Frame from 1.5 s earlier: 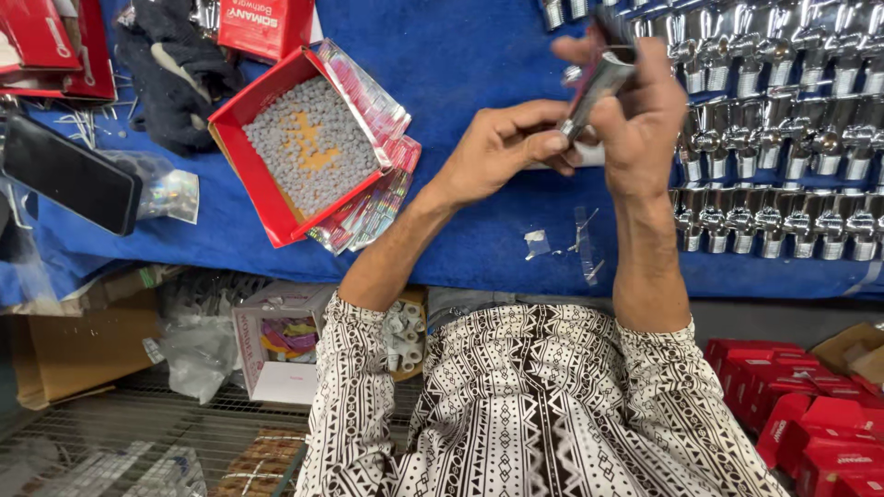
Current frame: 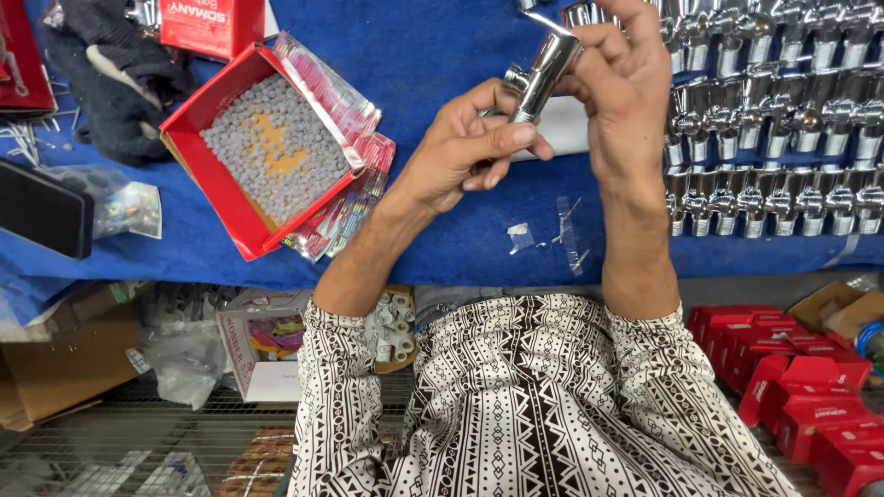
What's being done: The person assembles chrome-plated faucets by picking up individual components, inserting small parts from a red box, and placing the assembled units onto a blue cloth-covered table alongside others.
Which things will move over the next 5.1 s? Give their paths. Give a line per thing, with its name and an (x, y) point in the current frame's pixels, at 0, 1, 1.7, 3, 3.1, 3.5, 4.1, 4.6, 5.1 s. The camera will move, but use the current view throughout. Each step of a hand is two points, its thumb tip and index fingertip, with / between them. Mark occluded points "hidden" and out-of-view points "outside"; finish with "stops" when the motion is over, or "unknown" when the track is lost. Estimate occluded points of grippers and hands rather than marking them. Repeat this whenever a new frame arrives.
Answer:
chrome faucet with lever handle: (546, 73) (540, 92) (543, 93) (530, 136) (529, 137) (527, 138) (478, 21) (502, 28) (507, 32)
small clear plastic strip: hidden hidden hidden hidden hidden hidden outside (529, 62) (520, 53)
left hand: (524, 130)/(517, 117) (499, 129)/(552, 153) (507, 128)/(575, 147) (505, 181)/(558, 198) (506, 182)/(559, 200) (509, 183)/(561, 197) (495, 78)/(508, 61) (508, 86)/(510, 72) (512, 91)/(514, 72)
right hand: (579, 45)/outside (562, 52)/outside (583, 45)/outside (576, 72)/(650, 19) (574, 70)/(648, 20) (573, 67)/(642, 16) (608, 67)/(622, 16) (567, 77)/(555, 61) (559, 77)/(545, 54)

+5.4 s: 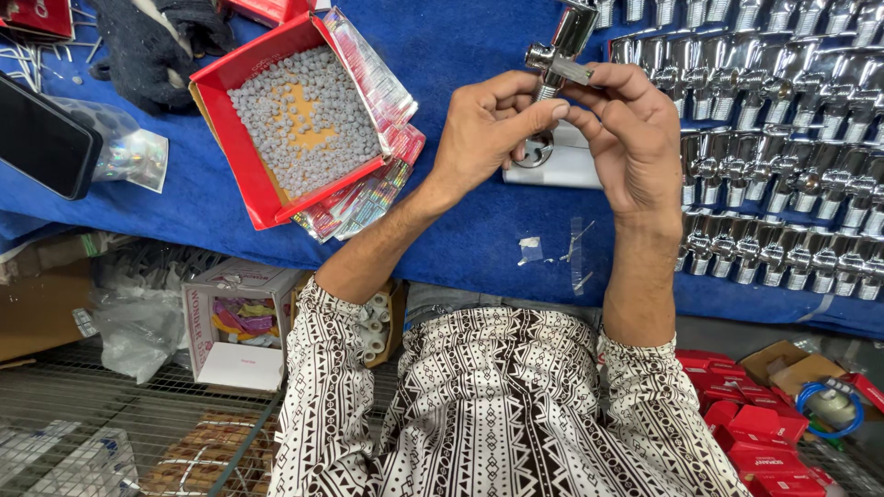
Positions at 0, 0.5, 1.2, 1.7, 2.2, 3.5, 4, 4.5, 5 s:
chrome faucet with lever handle: (565, 52) (584, 62) (596, 80) (603, 85) (585, 86) outside (552, 32) stops
chrome faucet with lever handle: hidden hidden hidden hidden hidden hidden hidden (598, 10) (591, 64)
left hand: (557, 109)/(558, 92) (573, 123)/(574, 103) (582, 132)/(576, 115) (585, 145)/(567, 113) (568, 94)/(574, 66) outside outside outside (567, 82)/(588, 40)
right hand: (604, 99)/(595, 76) (602, 87)/(599, 80) (603, 89)/(594, 71) (582, 109)/(590, 81) (579, 97)/(562, 95) outside outside (616, 20)/outside (611, 42)/(597, 33)

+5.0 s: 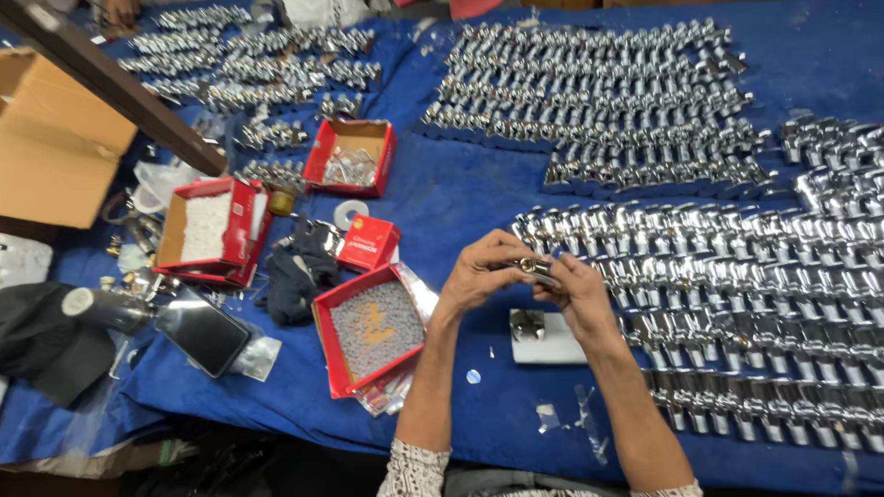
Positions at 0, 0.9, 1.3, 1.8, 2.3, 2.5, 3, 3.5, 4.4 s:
chrome faucet with lever handle: (539, 271) (560, 296) (559, 301) (561, 299) (565, 298) (539, 305) stops
left hand: (525, 274)/(532, 255) (349, 303)/(346, 300) (360, 298)/(361, 301) (372, 308)/(367, 307) (412, 275)/(408, 269) (508, 288)/(506, 279) (524, 294)/(527, 281) (530, 301)/(533, 289) (527, 304)/(532, 290)
right hand: (549, 263)/(541, 261) (547, 310)/(548, 289) (544, 309)/(547, 294) (546, 309)/(549, 292) (555, 308)/(558, 283) (542, 308)/(536, 291) (530, 306)/(541, 285) (530, 310)/(545, 288) (522, 307)/(541, 288)

